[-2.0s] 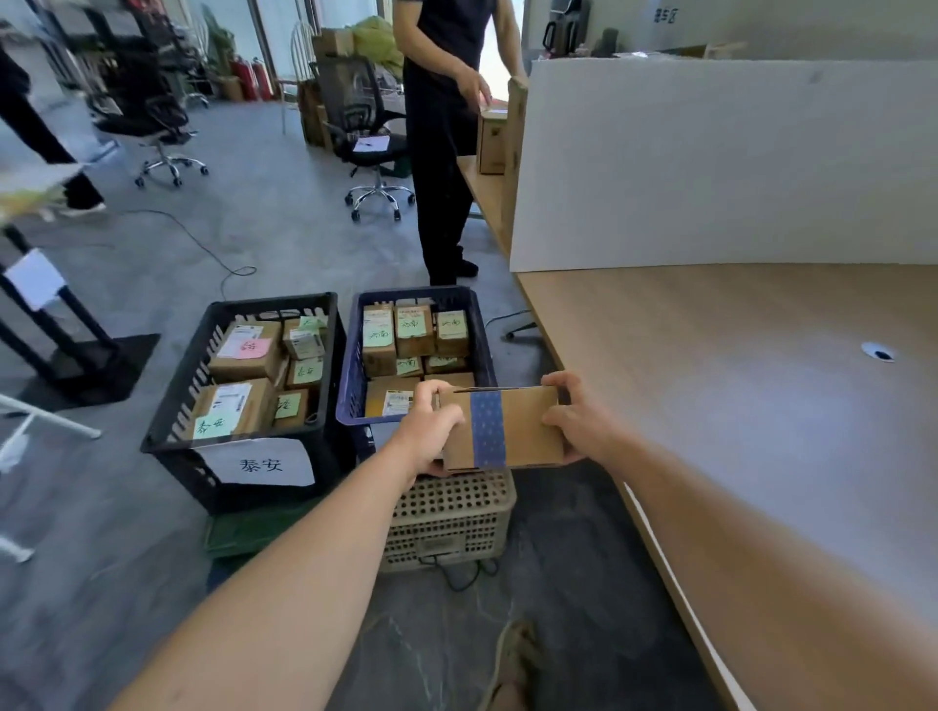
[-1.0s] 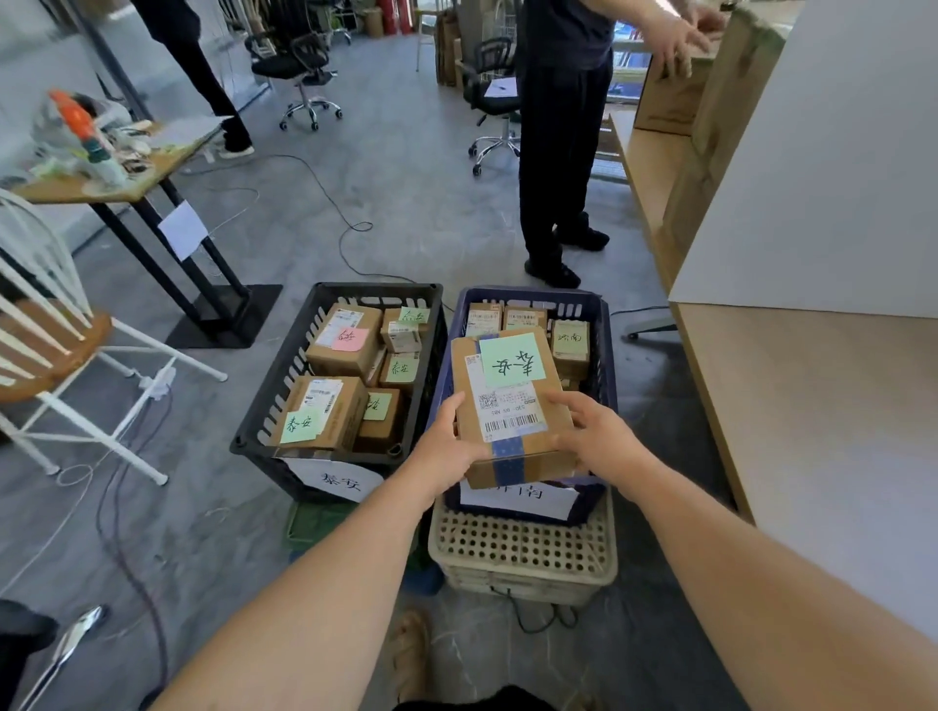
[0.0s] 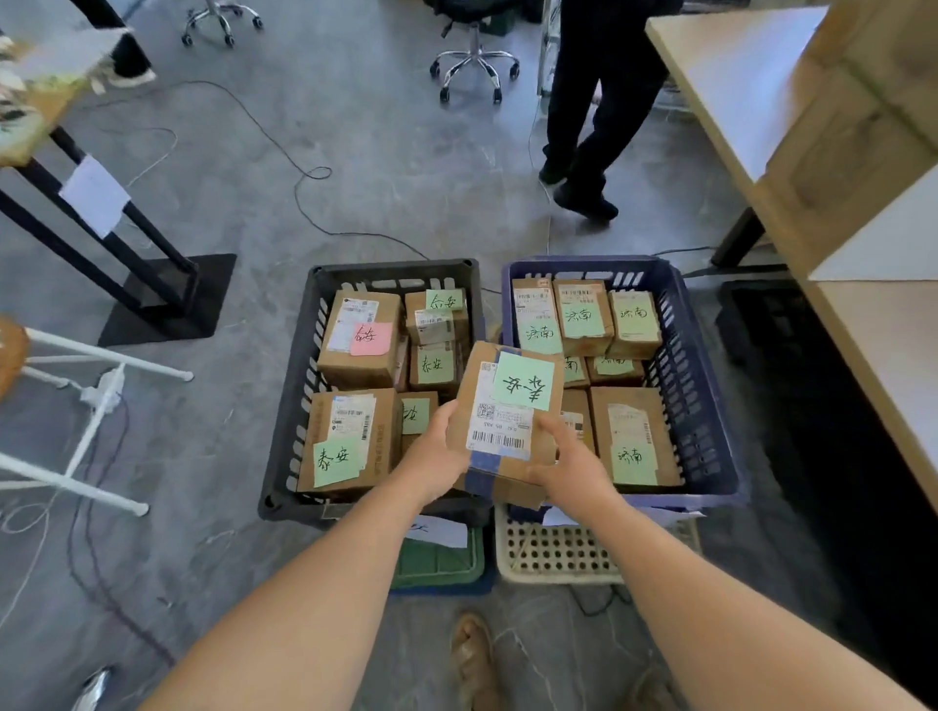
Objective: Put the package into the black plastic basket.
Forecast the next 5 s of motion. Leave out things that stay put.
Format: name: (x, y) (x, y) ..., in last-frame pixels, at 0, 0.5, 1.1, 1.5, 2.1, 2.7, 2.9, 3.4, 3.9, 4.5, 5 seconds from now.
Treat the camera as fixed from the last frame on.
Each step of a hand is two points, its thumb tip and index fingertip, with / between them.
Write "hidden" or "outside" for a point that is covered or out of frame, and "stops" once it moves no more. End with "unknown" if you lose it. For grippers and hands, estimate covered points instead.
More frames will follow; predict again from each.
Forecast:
cardboard package with blue tape: (507, 422) (518, 427) (523, 415) (538, 416) (525, 392) (517, 395) (508, 389) (417, 349) (430, 341) (425, 359) (424, 365)
left hand: (478, 452)/(456, 397) (469, 448)/(455, 417) (462, 414)/(426, 384) (496, 419)/(484, 430) (473, 399)/(442, 381) (521, 451)/(484, 386) (500, 442)/(472, 384) (396, 394)/(384, 347) (404, 376)/(401, 336) (402, 400)/(408, 373) (431, 392)/(417, 356)
right hand: (540, 464)/(533, 412) (552, 453)/(542, 444) (563, 399)/(589, 376) (584, 394)/(593, 386) (571, 412)/(573, 354) (555, 426)/(546, 369) (543, 419)/(540, 363) (443, 379)/(454, 332) (453, 371)/(457, 348) (450, 398)/(454, 362) (460, 386)/(459, 361)

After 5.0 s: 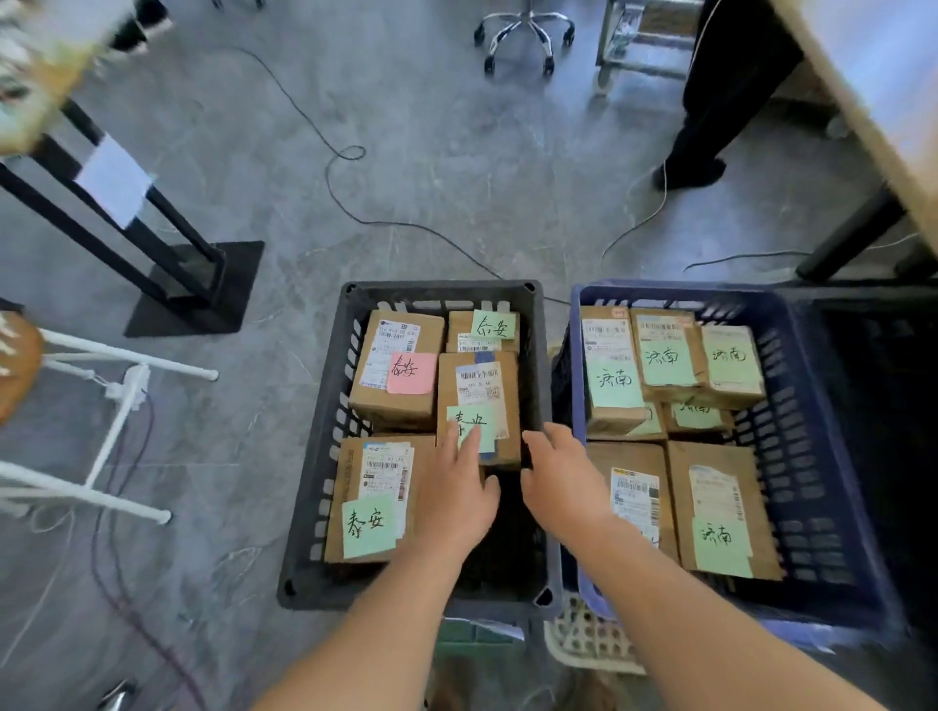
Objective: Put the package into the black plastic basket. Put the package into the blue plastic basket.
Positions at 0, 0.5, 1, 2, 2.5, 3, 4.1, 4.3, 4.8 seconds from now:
left hand: (491, 469)/(472, 416) (666, 502)/(611, 412) outside unknown
right hand: (529, 463)/(526, 425) (697, 491)/(687, 437) outside unknown

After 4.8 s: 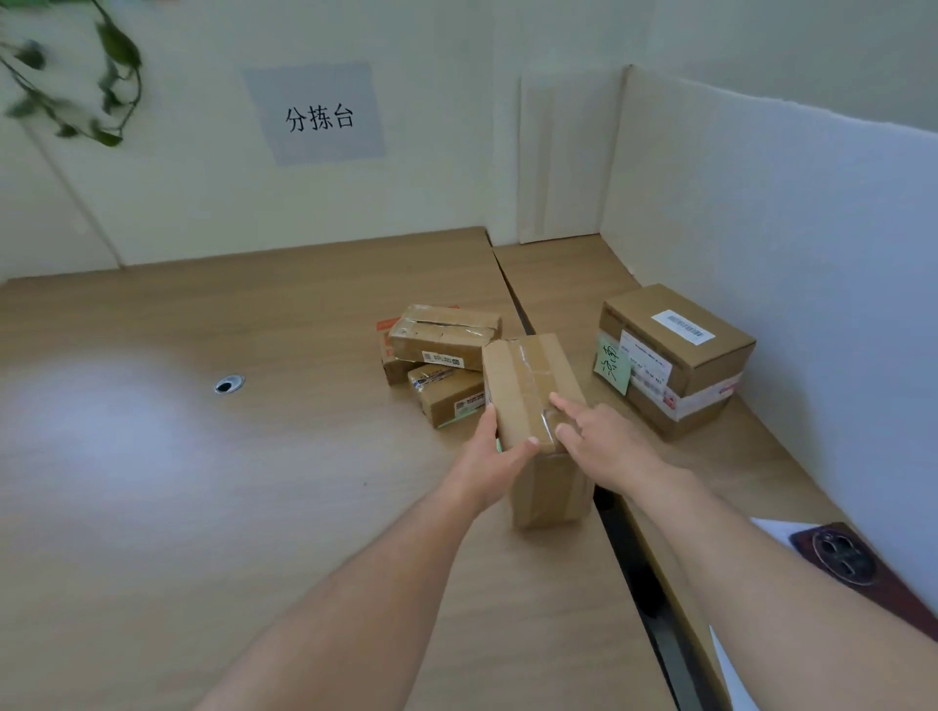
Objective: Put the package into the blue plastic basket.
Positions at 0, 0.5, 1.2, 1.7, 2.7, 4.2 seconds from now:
cardboard package with clear tape: (536, 422) (236, 532) (203, 537) (242, 545) outside hidden
left hand: (536, 437)/(499, 399) (221, 559)/(206, 505) (191, 569)/(195, 540) (218, 599)/(176, 533) outside unknown
right hand: (560, 419)/(549, 386) (275, 523)/(275, 478) (224, 518)/(286, 526) (298, 547)/(295, 488) outside unknown

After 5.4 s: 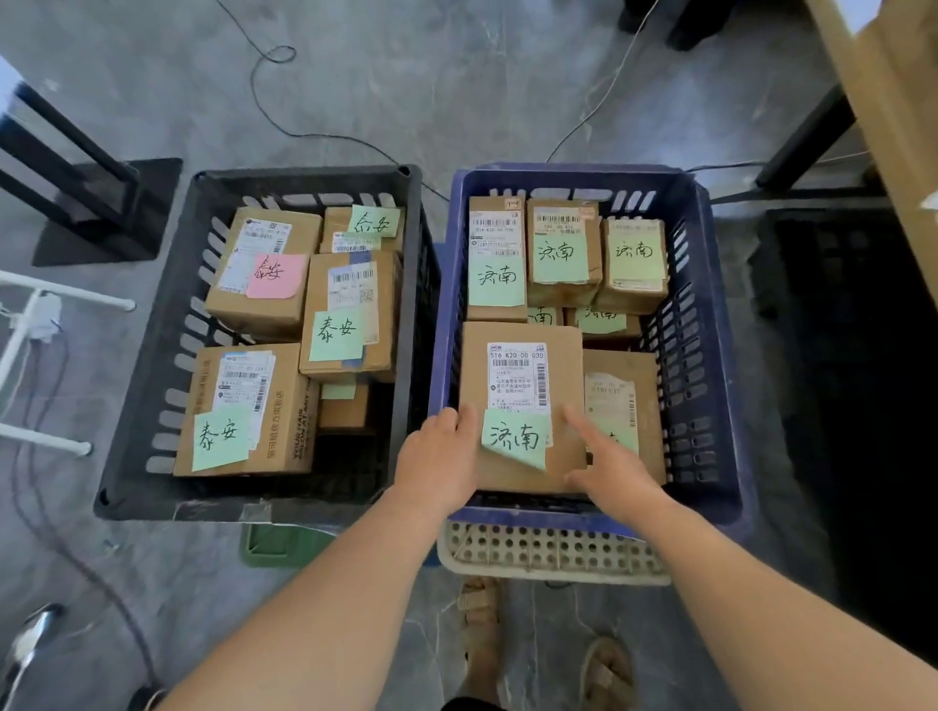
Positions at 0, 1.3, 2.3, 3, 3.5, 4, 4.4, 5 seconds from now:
left hand: (465, 460)/(470, 405) outside unknown
right hand: (570, 476)/(566, 400) outside unknown

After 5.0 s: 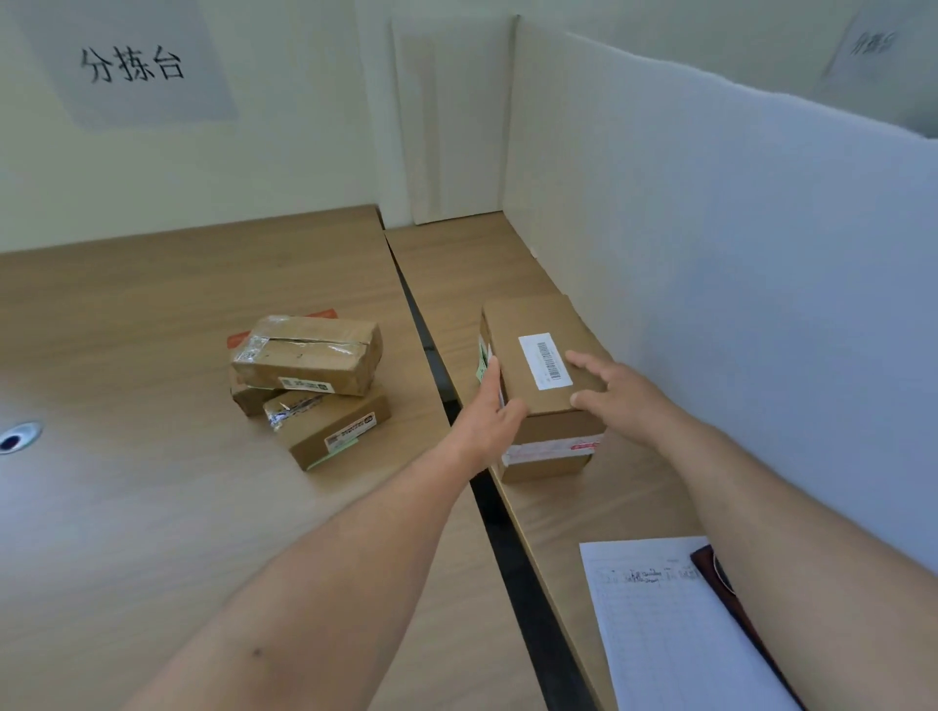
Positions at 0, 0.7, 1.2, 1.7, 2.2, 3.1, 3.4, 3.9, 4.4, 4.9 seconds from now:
cardboard package with white and red tape: (539, 386) (211, 533) outside outside (6, 708) outside hidden hidden hidden hidden
left hand: (534, 400)/(509, 347) (68, 691)/(75, 531) outside outside outside unknown
right hand: (571, 396)/(563, 349) (175, 621)/(193, 509) outside outside outside/(31, 631) outside unknown

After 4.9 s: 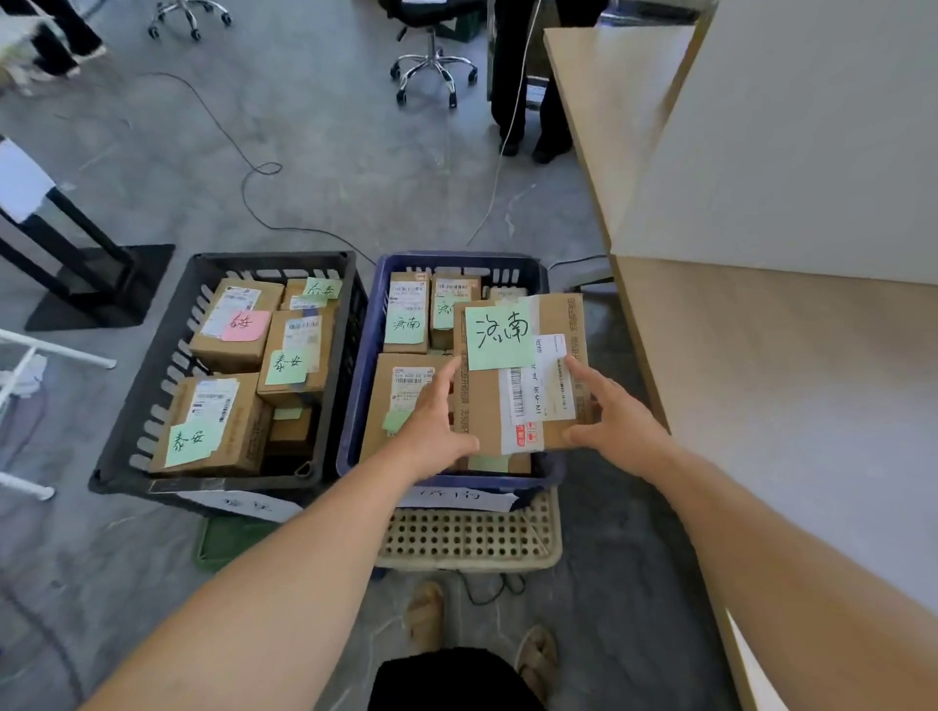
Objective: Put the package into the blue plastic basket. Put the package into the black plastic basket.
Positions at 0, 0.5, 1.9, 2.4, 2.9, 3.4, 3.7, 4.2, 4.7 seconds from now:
cardboard package with white and red tape: (522, 374) (504, 381) (500, 389) (493, 389) (493, 389) (493, 389) (493, 389) hidden hidden
left hand: (479, 445)/(461, 353) (465, 428)/(456, 359) (468, 416)/(465, 365) (482, 392)/(472, 344) (583, 422)/(587, 358) outside/(837, 621) outside unknown
right hand: (565, 432)/(568, 354) (532, 417)/(538, 361) (509, 405)/(518, 371) (519, 390)/(524, 377) (613, 428)/(634, 404) outside outside unknown

